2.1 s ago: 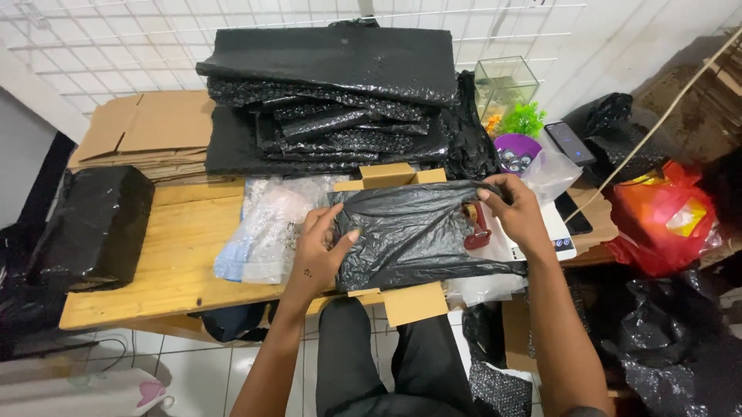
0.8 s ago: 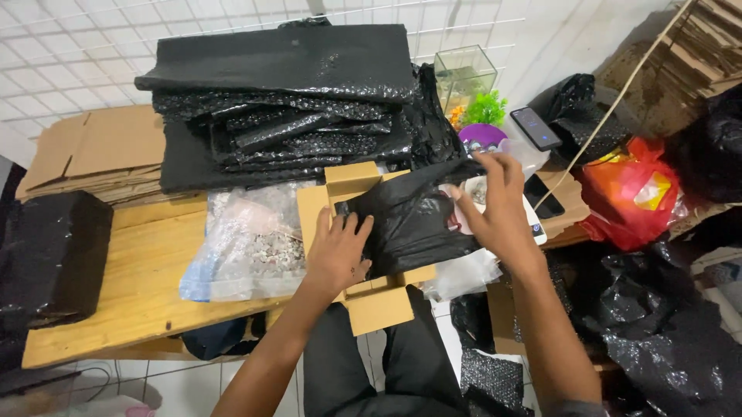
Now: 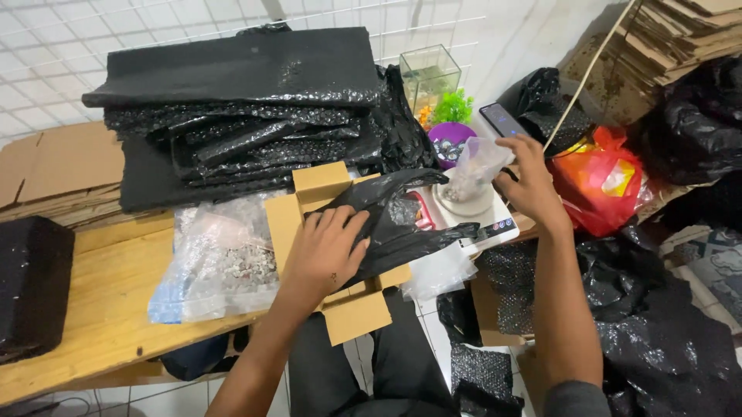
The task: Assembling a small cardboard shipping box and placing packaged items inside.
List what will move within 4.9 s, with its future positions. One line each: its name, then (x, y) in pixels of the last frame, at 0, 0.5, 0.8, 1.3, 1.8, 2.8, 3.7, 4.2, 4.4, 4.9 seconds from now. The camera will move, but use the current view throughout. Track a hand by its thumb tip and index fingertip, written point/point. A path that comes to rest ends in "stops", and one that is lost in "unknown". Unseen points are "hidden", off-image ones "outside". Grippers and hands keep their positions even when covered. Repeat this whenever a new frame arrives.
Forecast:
black plastic carrier bag: (380, 226) (357, 220) stops
small clear zip bag of little parts: (473, 174) (485, 164) (486, 162) (483, 161) (479, 169) (490, 164) (508, 148) (509, 149) (510, 150) (525, 146)
left hand: (364, 242)/(365, 215) (448, 192)/(452, 173) (443, 172)/(443, 166) (460, 180)/(448, 178) (455, 188)/(455, 189) (461, 154)/(455, 146) (468, 132)/(465, 131) (464, 123)/(467, 124) (465, 121)/(469, 125) (468, 113)/(474, 115)
right hand: (498, 177)/(496, 140) (503, 163)/(504, 144) (505, 160)/(495, 176) (480, 173)/(477, 166) (478, 187)/(471, 169) (507, 159)/(501, 146) (520, 122)/(515, 115) (526, 119)/(522, 114) (527, 117)/(524, 112) (533, 118)/(526, 113)

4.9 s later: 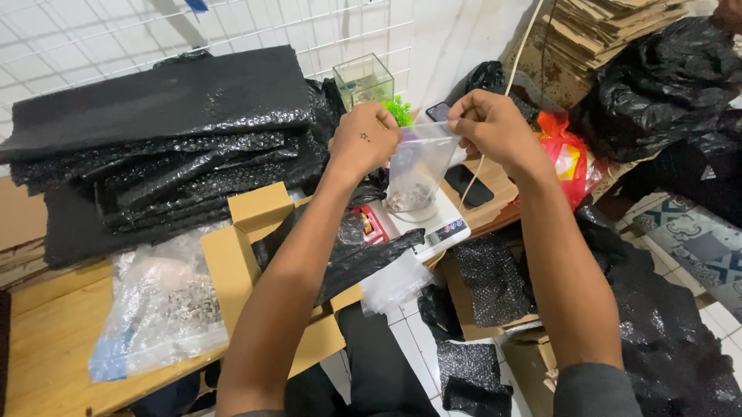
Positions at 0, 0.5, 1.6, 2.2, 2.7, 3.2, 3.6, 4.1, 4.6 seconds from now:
small clear zip bag of little parts: (417, 171) (420, 170) (413, 166) (417, 160) (402, 190) (406, 208) (381, 208) (362, 218) (346, 216)
left hand: (388, 129)/(396, 130) (390, 120)/(399, 122) (393, 162)/(396, 179) (401, 176)/(412, 168) (394, 185)/(408, 183) (382, 175)/(396, 179) (380, 199)/(375, 172) (359, 205)/(350, 194) (352, 213)/(335, 185)
right hand: (455, 126)/(449, 121) (463, 121)/(451, 114) (433, 159)/(432, 171) (445, 145)/(445, 164) (434, 169)/(439, 188) (423, 178)/(423, 195) (403, 211)/(405, 192) (387, 211)/(391, 181) (383, 225)/(376, 205)

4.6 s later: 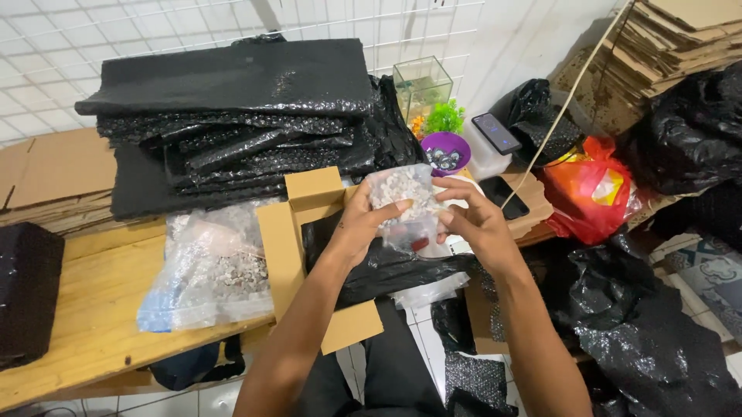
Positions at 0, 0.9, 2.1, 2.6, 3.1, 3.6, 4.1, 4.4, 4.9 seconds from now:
black plastic carrier bag: (373, 266) (373, 266) (373, 266) (373, 266) (372, 243) (364, 242) (360, 250) (371, 255) (362, 234)
small clear zip bag of little parts: (405, 206) (376, 217) (397, 242) (429, 259) (472, 229) (455, 220) (417, 238) (425, 219) (402, 267)
left hand: (413, 204)/(394, 176) (389, 223)/(351, 197) (376, 243)/(374, 215) (418, 236)/(433, 225) (429, 234)/(427, 228) (395, 245)/(387, 240) (367, 255)/(357, 237) (368, 266)/(366, 221) (376, 278)/(375, 213)
right hand: (441, 219)/(436, 199) (380, 244)/(379, 243) (396, 231)/(401, 194) (423, 283)/(410, 229) (464, 241)/(459, 208) (444, 227)/(448, 199) (408, 251)/(404, 213) (412, 228)/(416, 194) (398, 281)/(394, 228)

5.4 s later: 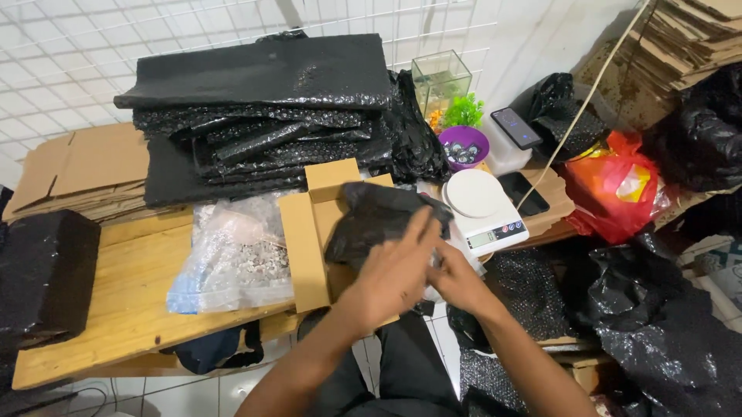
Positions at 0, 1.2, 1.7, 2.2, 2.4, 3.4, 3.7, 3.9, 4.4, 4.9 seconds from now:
black plastic carrier bag: (380, 226) (412, 271) (397, 270) (396, 292) (396, 294) (376, 298) (367, 287) (346, 275) (303, 290) (317, 273)
left hand: (414, 277)/(435, 226) (385, 274)/(359, 228) (342, 295)/(334, 256) (326, 323)/(328, 279) (337, 329)/(329, 279) (326, 305)/(321, 280) (316, 299)/(315, 279) (304, 293)/(302, 277) (259, 293)/(290, 261) (256, 279)/(292, 242)
right hand: (417, 270)/(405, 240) (440, 285)/(426, 271) (430, 283)/(418, 274) (428, 281)/(417, 275) (427, 279)/(417, 274) (424, 254)/(415, 255) (426, 252)/(417, 255) (402, 204)/(395, 198) (316, 271)/(294, 240) (389, 248)/(319, 256)

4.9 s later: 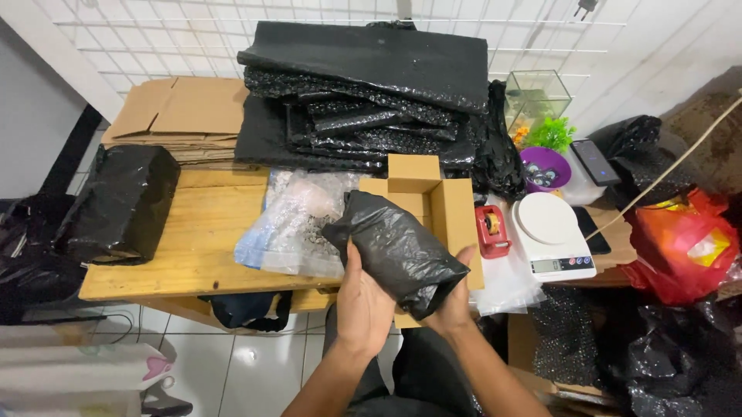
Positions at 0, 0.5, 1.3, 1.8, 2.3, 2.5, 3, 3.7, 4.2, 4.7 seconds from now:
black plastic carrier bag: (398, 255) (425, 241) (427, 250) (428, 260) (434, 260) (437, 259) (426, 246) (435, 228) (407, 228) (404, 230)
left hand: (349, 245)/(380, 219) (382, 255)/(388, 221) (389, 271)/(357, 234) (392, 276)/(390, 249) (365, 271)/(396, 250) (352, 250)/(396, 249) (397, 272)/(382, 245) (436, 284)/(407, 239) (382, 264)/(380, 240) (383, 263)/(375, 238)
right hand: (472, 248)/(395, 239) (406, 275)/(402, 247) (429, 267)/(425, 240) (433, 275)/(426, 257) (440, 255)/(432, 253) (439, 243)/(431, 243) (443, 219)/(425, 211) (424, 238)/(428, 204) (406, 236)/(419, 200) (404, 243)/(414, 205)

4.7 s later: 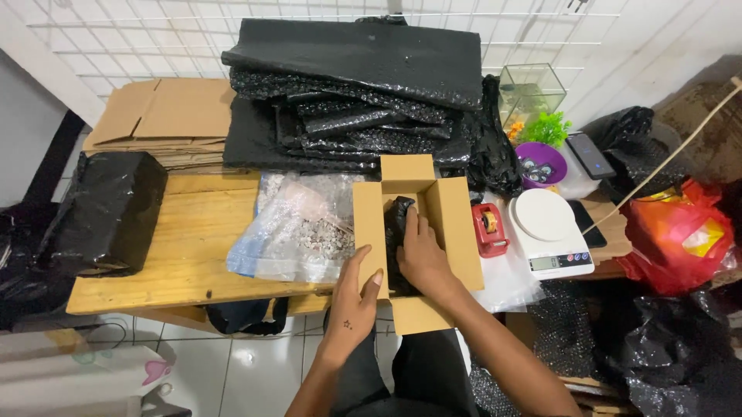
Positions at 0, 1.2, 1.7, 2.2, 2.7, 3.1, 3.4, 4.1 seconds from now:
black plastic carrier bag: (400, 241) (430, 244) (430, 244) (430, 244) (430, 244) (430, 244) (430, 244) hidden
left hand: (379, 272)/(370, 245) (383, 279)/(368, 239) (387, 277)/(355, 235) (396, 275)/(374, 233) (420, 233)/(414, 219) (419, 203)/(413, 188) (419, 177)/(409, 183) (421, 177)/(410, 177)
right hand: (400, 247)/(409, 208) (412, 172)/(429, 146) (435, 204)/(419, 188) (432, 203)/(420, 192) (446, 204)/(455, 174) (447, 218)/(462, 183) (442, 229)/(444, 189) (424, 246)/(419, 217)

